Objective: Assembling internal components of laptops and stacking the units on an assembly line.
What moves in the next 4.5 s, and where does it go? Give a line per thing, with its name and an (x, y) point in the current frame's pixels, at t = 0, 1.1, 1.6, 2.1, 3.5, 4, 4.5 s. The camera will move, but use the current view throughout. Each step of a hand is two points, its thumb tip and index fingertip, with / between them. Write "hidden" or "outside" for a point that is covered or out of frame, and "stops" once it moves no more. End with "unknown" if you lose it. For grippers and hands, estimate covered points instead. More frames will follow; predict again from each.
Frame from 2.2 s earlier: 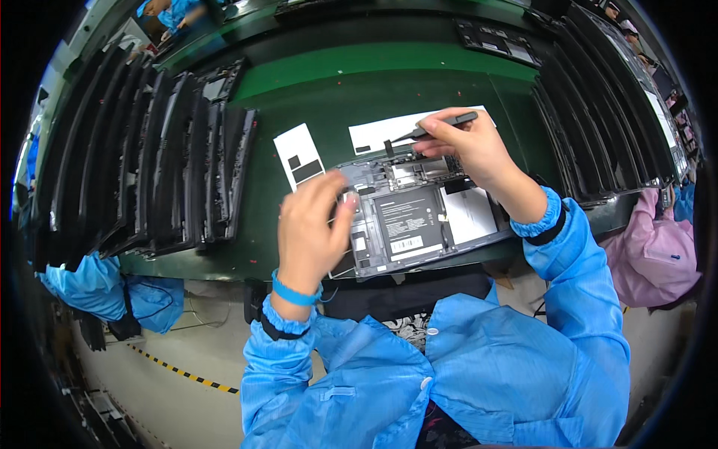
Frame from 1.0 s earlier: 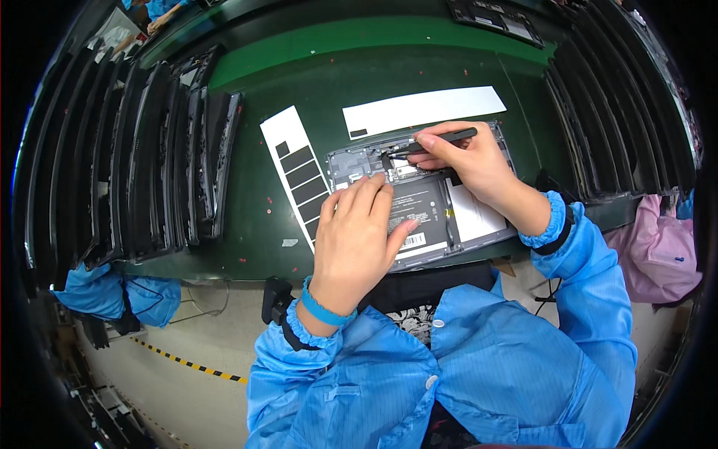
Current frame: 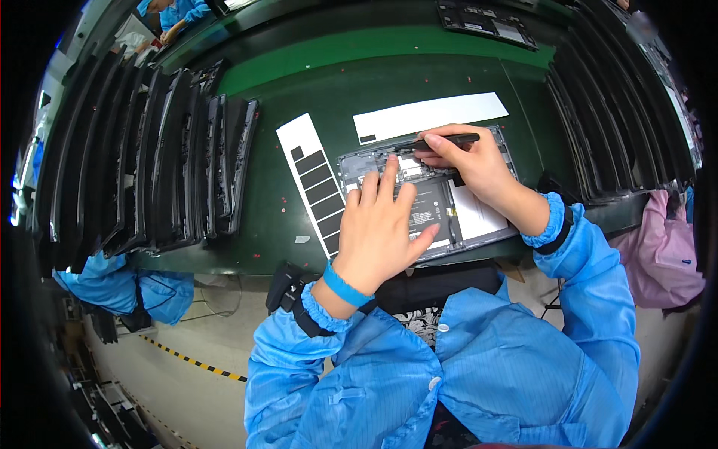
black tweezers: (440, 141) (317, 121) (408, 90) (509, 127) (501, 127) stops
small black sticker: (297, 153) (293, 151) (359, 121) (476, 146) (469, 144) (466, 153) (464, 152)
left hand: (427, 226)/(405, 197) (316, 167)/(290, 147) (308, 157)/(287, 144) (483, 219)/(487, 185) (482, 224)/(482, 170) (481, 226)/(484, 182) (480, 229)/(485, 187)
right hand: (431, 140)/(420, 135) (308, 124)/(316, 121) (399, 76)/(395, 79) (507, 117)/(506, 116) (503, 118)/(493, 119) (497, 123)/(490, 126) (497, 124)/(492, 125)

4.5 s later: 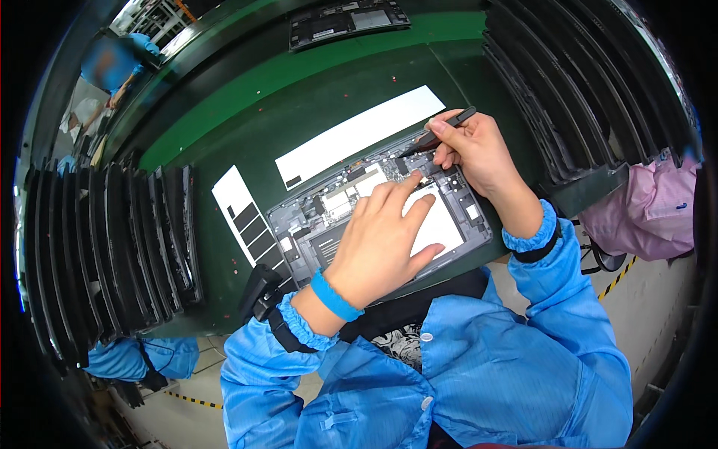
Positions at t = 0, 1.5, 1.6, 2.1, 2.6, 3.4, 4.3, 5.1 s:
black tweezers: (439, 131) (481, 112) (418, 43) hidden hidden hidden (469, 177) (326, 136)
open laptop chassis: (379, 219) (302, 184) (233, 128) (159, 124) stops
open laptop chassis: (348, 22) (348, 22) (348, 22) (348, 22) (290, 36) (259, 64) (370, 229) (376, 224)
left hand: (434, 248)/(430, 202) (276, 305)/(236, 263) (283, 279)/(253, 252) (315, 276)/(286, 250) (311, 274)/(283, 251) (289, 268)/(268, 247) (337, 292)/(311, 272) (305, 204)/(301, 170)
right hand: (432, 123)/(429, 125) (467, 110)/(467, 74) (395, 48)/(402, 22) (245, 50)/(251, 37) (360, 19)/(377, 10) (370, 44)/(379, 30) (461, 177)/(468, 158) (315, 133)/(320, 139)

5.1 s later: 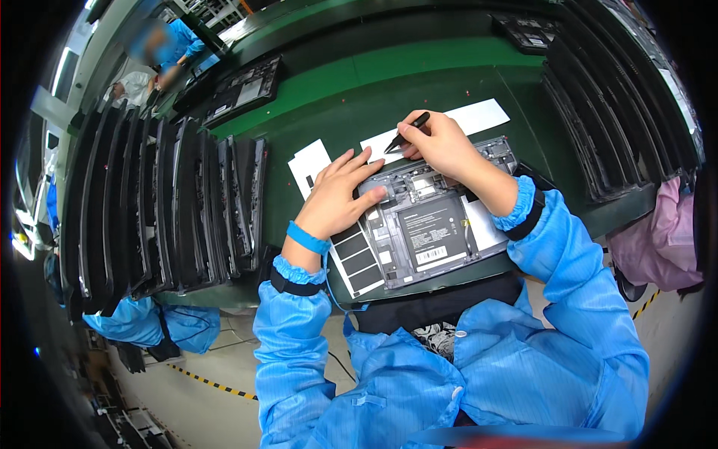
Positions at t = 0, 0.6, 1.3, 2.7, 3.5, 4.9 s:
black tweezers: (407, 132) (410, 135) (405, 136) (482, 144) (482, 147) (482, 130)
small black sticker: (374, 166) (374, 166) (376, 159) (443, 161) (445, 161) hidden
left hand: (380, 190)/(378, 160) (383, 187)/(362, 142) (382, 179)/(363, 144) (435, 162)/(429, 170) (440, 163)/(428, 175) (337, 214)/(313, 190)
right hand: (400, 127)/(400, 134) (403, 135)/(399, 137) (398, 135)/(396, 134) (483, 138)/(475, 139) (477, 144)/(473, 145) (478, 121)/(472, 124)

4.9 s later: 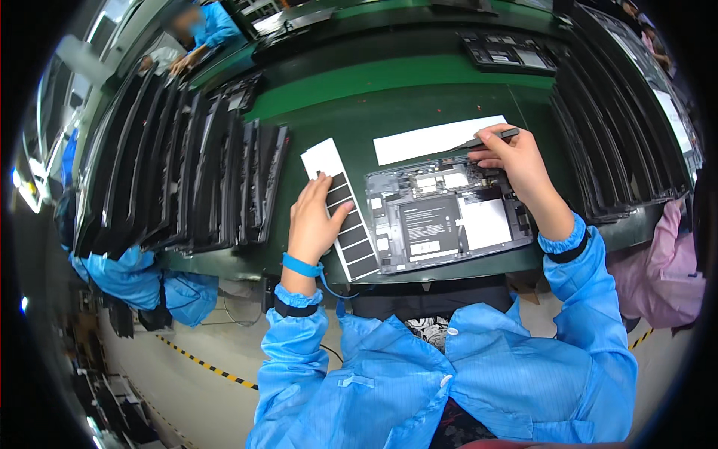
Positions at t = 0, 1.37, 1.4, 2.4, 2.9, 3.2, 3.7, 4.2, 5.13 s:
black tweezers: (485, 139) (445, 134) (453, 137) (446, 166) (445, 163) (432, 150) (363, 150) (364, 150) (515, 143)
small black sticker: (320, 174) (406, 152) (414, 156) (412, 181) hidden hidden hidden hidden hidden
small black sticker: hidden (332, 184) (332, 184) (332, 184) (332, 184) (332, 184) (332, 184) (335, 177) (487, 159)
left hand: (345, 203)/(325, 179) (363, 202)/(350, 178) (379, 209)/(371, 186) (431, 234)/(422, 209) (449, 226)/(424, 189) (426, 221)/(406, 193) (359, 200)/(336, 175) unknown
right hand: (481, 130)/(477, 134) (436, 129)/(434, 130) (446, 132)/(444, 133) (441, 162)/(437, 159) (441, 160)/(434, 155) (424, 144)/(419, 143) (355, 148)/(361, 147) (354, 150)/(361, 150) (515, 133)/(513, 130)

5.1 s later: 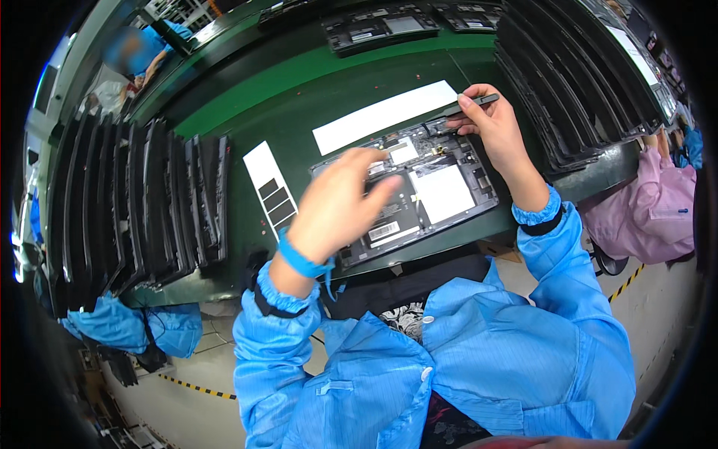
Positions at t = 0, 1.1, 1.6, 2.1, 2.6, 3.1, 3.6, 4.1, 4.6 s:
black tweezers: (462, 107) (459, 120) (459, 118) (466, 104) (487, 162) hidden hidden hidden hidden
open laptop chassis: (404, 191) (404, 191) (404, 191) (404, 191) (392, 188) (282, 75) (184, 110) stops
open laptop chassis: (379, 28) (379, 28) (379, 28) (379, 28) (379, 28) (379, 28) (379, 28) (311, 44) (306, 39)
left hand: (389, 183)/(378, 152) (440, 202)/(450, 178) (440, 200)/(451, 175) (440, 203)/(437, 160) (352, 250)/(337, 217) (324, 242)/(299, 216) (331, 245)/(307, 219) (328, 241)/(304, 217) (324, 236)/(303, 211)
right hand: (460, 96)/(458, 94) (457, 110)/(454, 115) (457, 109)/(453, 114) (469, 94)/(459, 93) (472, 168)/(470, 140) (359, 45)/(364, 27) (258, 54)/(263, 46) (364, 32)/(382, 20) (363, 7)/outside

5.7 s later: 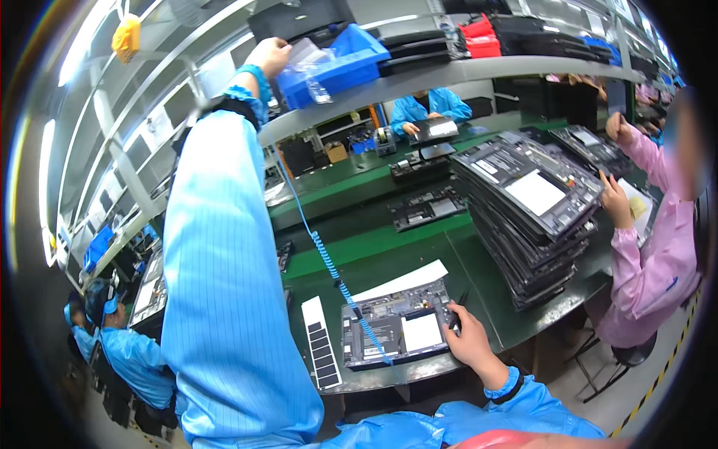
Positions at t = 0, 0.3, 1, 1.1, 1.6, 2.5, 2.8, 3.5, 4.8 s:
black tweezers: (457, 314) (458, 313) (463, 309) (460, 309) (464, 309) (456, 295) (369, 260) (362, 272) (362, 273)
white strip of black stickers: hidden hidden (343, 232) (374, 266) (405, 242) (392, 284) (385, 282) stops
left hand: (295, 44)/(288, 40) (295, 50)/(293, 46) (282, 205)/(287, 201) (328, 241)/(333, 242) (349, 252)/(355, 246) (343, 307)/(351, 292) stops
right hand: (447, 327)/(452, 307) (446, 329)/(450, 309) (451, 328)/(452, 308) (449, 329)/(451, 308) (452, 328)/(455, 309) (451, 291)/(445, 285) (363, 256)/(366, 261) (356, 273)/(361, 272) (356, 273)/(361, 275)

